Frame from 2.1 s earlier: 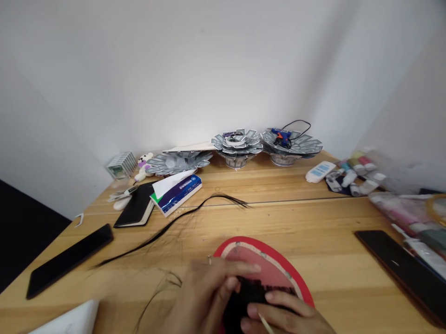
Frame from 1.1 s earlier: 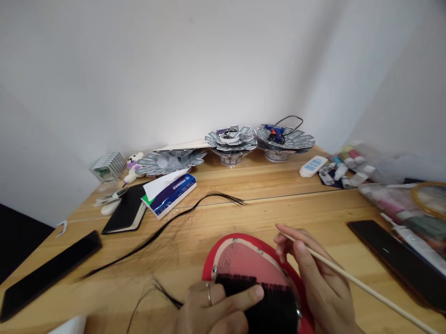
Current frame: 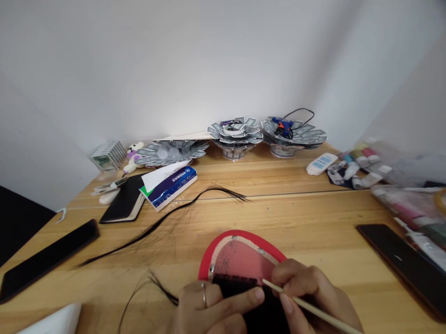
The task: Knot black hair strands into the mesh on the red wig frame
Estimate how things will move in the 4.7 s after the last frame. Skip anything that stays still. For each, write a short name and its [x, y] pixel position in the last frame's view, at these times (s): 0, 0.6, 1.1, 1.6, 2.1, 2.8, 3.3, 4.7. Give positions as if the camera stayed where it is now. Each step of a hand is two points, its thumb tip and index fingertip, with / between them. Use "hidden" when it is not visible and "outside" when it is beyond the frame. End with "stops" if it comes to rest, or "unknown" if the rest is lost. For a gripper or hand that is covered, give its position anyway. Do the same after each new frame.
wooden-handled ventilating needle: [317, 313] [316, 314] [329, 311] [346, 306] [365, 288] [381, 275] [376, 271] [382, 295]
small bundle of black hair strands: [173, 299] [172, 299] [173, 299] [173, 299] [164, 301] [159, 295] [170, 290] [174, 299]
left hand: [241, 323]/[243, 330] [239, 321]/[243, 326] [242, 322]/[238, 331] [241, 322]/[243, 330] [241, 269]/[237, 303] [244, 273]/[245, 287] [232, 294]/[239, 295] outside
right hand: [277, 287]/[286, 303] [285, 287]/[285, 304] [282, 284]/[287, 302] [280, 279]/[283, 296] [280, 270]/[278, 288] [279, 267]/[277, 282] [278, 263]/[276, 279] [281, 272]/[275, 283]

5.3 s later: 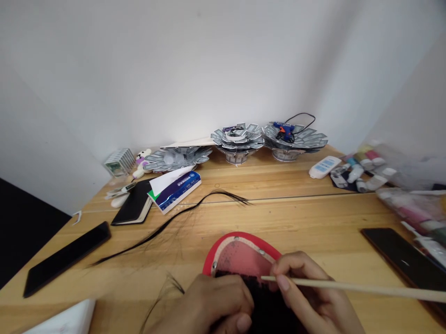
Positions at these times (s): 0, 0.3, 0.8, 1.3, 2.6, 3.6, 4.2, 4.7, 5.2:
wooden-handled ventilating needle: [357, 288] [355, 291] [351, 297] [342, 309] [349, 289] [350, 280] [339, 257] [347, 278] [336, 255]
small bundle of black hair strands: [177, 286] [178, 284] [240, 283] [237, 275] [214, 283] [208, 275] [207, 273] [215, 305] [210, 269]
left hand: [256, 317]/[235, 333] [259, 320]/[234, 333] [237, 276]/[231, 306] [237, 269]/[250, 294] [209, 268]/[198, 296] [205, 263]/[190, 289] [205, 259]/[191, 287] [209, 285]/[192, 322] [207, 257]/[194, 283]

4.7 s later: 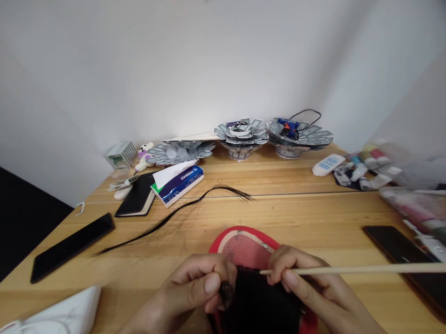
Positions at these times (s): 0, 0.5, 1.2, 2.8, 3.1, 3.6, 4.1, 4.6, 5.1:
wooden-handled ventilating needle: [355, 270] [344, 249] [358, 240] [373, 291] [367, 294] [363, 292] [371, 297] [372, 295] [379, 305]
small bundle of black hair strands: [225, 293] [218, 260] [230, 299] [160, 246] [230, 239] [233, 238] [236, 268] [226, 269] [224, 262]
left hand: [220, 274]/[201, 309] [215, 248]/[201, 273] [230, 284]/[212, 311] [152, 246]/[162, 254] [228, 236]/[232, 267] [235, 237]/[230, 270] [238, 263]/[242, 303] [233, 266]/[222, 301] [226, 261]/[224, 286]
right hand: [277, 267]/[272, 285] [281, 256]/[275, 284] [278, 260]/[279, 287] [294, 269]/[280, 277] [297, 269]/[282, 271] [298, 270]/[283, 271] [298, 270]/[282, 272] [294, 267]/[281, 274] [294, 266]/[281, 270]

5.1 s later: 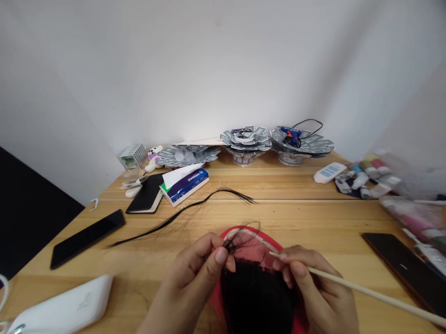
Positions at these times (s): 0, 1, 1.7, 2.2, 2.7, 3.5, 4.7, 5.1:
wooden-handled ventilating needle: [360, 289] [353, 263] [341, 248] [351, 253] [343, 245] [315, 230] [341, 247] [321, 235]
small bundle of black hair strands: [229, 248] [202, 266] [198, 262] [195, 268] [194, 267] [192, 256] [215, 236] [200, 244]
left hand: [231, 245]/[229, 269] [221, 224]/[217, 242] [215, 212]/[213, 231] [213, 214]/[212, 238] [210, 211]/[210, 234] [211, 209]/[208, 228] [210, 235]/[210, 265] [209, 219]/[206, 236]
right hand: [290, 258]/[279, 261] [282, 255]/[273, 264] [280, 249]/[274, 270] [280, 250]/[273, 266] [281, 250]/[277, 271] [278, 240]/[276, 260] [281, 252]/[273, 271] [282, 247]/[274, 266]

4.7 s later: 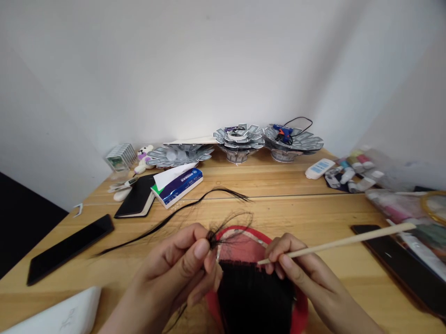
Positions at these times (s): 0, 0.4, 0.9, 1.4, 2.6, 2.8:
wooden-handled ventilating needle: [337, 243] [317, 232] [304, 224] [300, 221] [393, 230] [420, 212]
small bundle of black hair strands: [211, 241] [196, 250] [209, 231] [224, 257] [175, 207] [165, 196]
left hand: [206, 240]/[207, 272] [204, 223]/[202, 241] [208, 229]/[202, 252] [221, 254]/[211, 288] unknown
right hand: [279, 251]/[271, 271] [279, 246]/[272, 265] [274, 236]/[273, 259] [269, 237]/[275, 259] [297, 220]/[291, 235] [311, 202]/[302, 216]

